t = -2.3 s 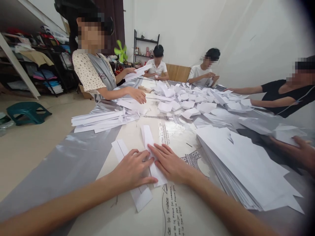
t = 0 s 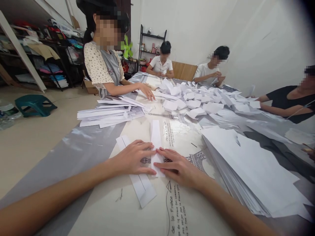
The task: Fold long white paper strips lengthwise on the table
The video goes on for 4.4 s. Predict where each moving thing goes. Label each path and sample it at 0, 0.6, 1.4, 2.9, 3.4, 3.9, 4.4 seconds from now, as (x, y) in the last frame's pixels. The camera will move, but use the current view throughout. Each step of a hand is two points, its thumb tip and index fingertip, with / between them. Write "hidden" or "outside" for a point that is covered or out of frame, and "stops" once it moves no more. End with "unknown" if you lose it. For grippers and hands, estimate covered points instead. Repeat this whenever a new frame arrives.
folded white paper strip: (157, 148) (156, 149) (154, 151) (151, 152) (154, 153) stops
white paper strip with center seam: (135, 170) (130, 162) (130, 154) (128, 156) stops
left hand: (155, 176)/(158, 155) (149, 167)/(155, 154) (142, 147)/(150, 148) (139, 146)/(149, 148) (143, 148)/(150, 151) (146, 153)/(151, 154) (144, 154)/(149, 154)
right hand: (163, 170)/(154, 167) (162, 171)/(150, 167) (159, 185)/(157, 178) (161, 187)/(157, 178) (163, 178)/(163, 174) (166, 168)/(157, 166) (165, 168)/(154, 166)

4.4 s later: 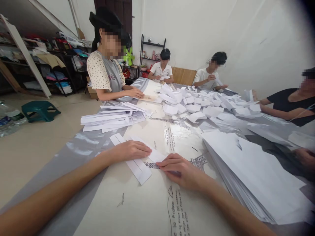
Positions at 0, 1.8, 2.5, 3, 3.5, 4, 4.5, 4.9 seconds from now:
folded white paper strip: (156, 156) (153, 155) (157, 164) stops
left hand: (145, 158)/(150, 158) (141, 155)/(146, 157) (150, 163)/(152, 157) (150, 160)/(151, 158) (150, 159)/(149, 158) (153, 159)/(147, 147) (153, 160)/(148, 145) (152, 158)/(147, 144)
right hand: (166, 173)/(155, 171) (163, 168)/(152, 168) (157, 165)/(161, 178) (157, 168)/(154, 172) (157, 168)/(155, 172) (157, 168)/(154, 170) stops

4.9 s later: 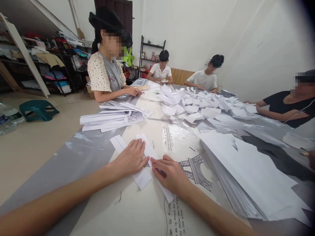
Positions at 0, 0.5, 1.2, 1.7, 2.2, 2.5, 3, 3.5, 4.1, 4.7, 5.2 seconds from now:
folded white paper strip: (155, 164) (154, 164) (154, 162) (154, 162) (154, 163) (155, 163) (157, 161) (161, 160) (160, 155) stops
left hand: (150, 158)/(145, 144) (147, 154)/(145, 141) (146, 149)/(144, 138) (145, 148)/(144, 137) (147, 146)/(142, 136) (141, 142)/(141, 135) (140, 144)/(147, 141) (142, 146)/(144, 149) (142, 148)/(139, 151) (146, 156)/(141, 155) (149, 155)/(148, 158)
right hand: (155, 167)/(151, 169) (156, 167)/(153, 171) (156, 168)/(154, 173) (156, 167)/(154, 174) (156, 168)/(154, 174) (156, 168)/(151, 169) (163, 165)/(160, 161) (172, 162)/(178, 168) (175, 157)/(179, 162) (174, 163)/(173, 166) (172, 163)/(173, 167)

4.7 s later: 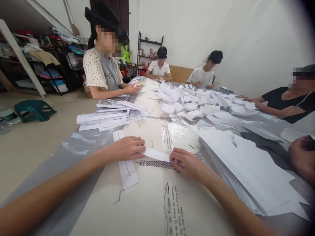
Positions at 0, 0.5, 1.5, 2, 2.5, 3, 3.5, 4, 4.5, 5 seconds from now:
folded white paper strip: (160, 155) (161, 155) (162, 156) (160, 156) (160, 156) (160, 156) (159, 155) (160, 155) (161, 155) (167, 157)
left hand: (145, 155)/(140, 154) (148, 154)/(147, 156) (143, 148)/(137, 151) (144, 145)/(137, 149) (143, 145)/(139, 147) (143, 144)/(140, 147) (144, 144)/(142, 147) (144, 143)/(142, 147) (141, 144)/(138, 147) (146, 149)/(145, 153)
right hand: (174, 161)/(173, 165) (172, 162)/(172, 165) (176, 160)/(181, 169) (177, 159)/(189, 167) (177, 159)/(187, 168) (177, 159)/(187, 168) (161, 162)/(151, 154) (158, 165)/(149, 156) (159, 163)/(151, 159) (167, 162)/(154, 158)

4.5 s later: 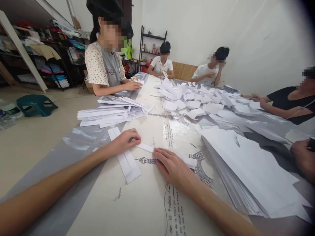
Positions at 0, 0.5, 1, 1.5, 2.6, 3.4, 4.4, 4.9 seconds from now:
folded white paper strip: (162, 153) (168, 155) (168, 154) stops
white paper strip with center seam: (124, 154) (128, 158) (128, 161) stops
left hand: (142, 141)/(139, 144) (147, 146)/(146, 151) (145, 148)/(144, 154) (144, 158)/(147, 157) (144, 158)/(144, 159) (143, 157)/(143, 157) (145, 160)/(148, 158) (145, 161)/(150, 157)
right hand: (160, 161)/(152, 156) (168, 160)/(155, 156) (161, 158)/(155, 157) (160, 158)/(157, 157) (167, 162)/(150, 154) (165, 162)/(152, 155) stops

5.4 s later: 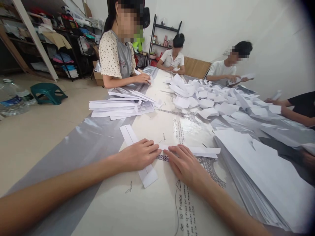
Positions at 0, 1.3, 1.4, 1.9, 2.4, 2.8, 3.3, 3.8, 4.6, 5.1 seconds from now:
left hand: (154, 155)/(161, 153) (156, 156)/(162, 154) (155, 156)/(162, 154) (156, 156)/(163, 153) (155, 156)/(163, 153) (155, 155)/(163, 153) (155, 155)/(168, 150) (154, 154)/(164, 153) (153, 154)/(165, 153) (152, 154)/(167, 152)

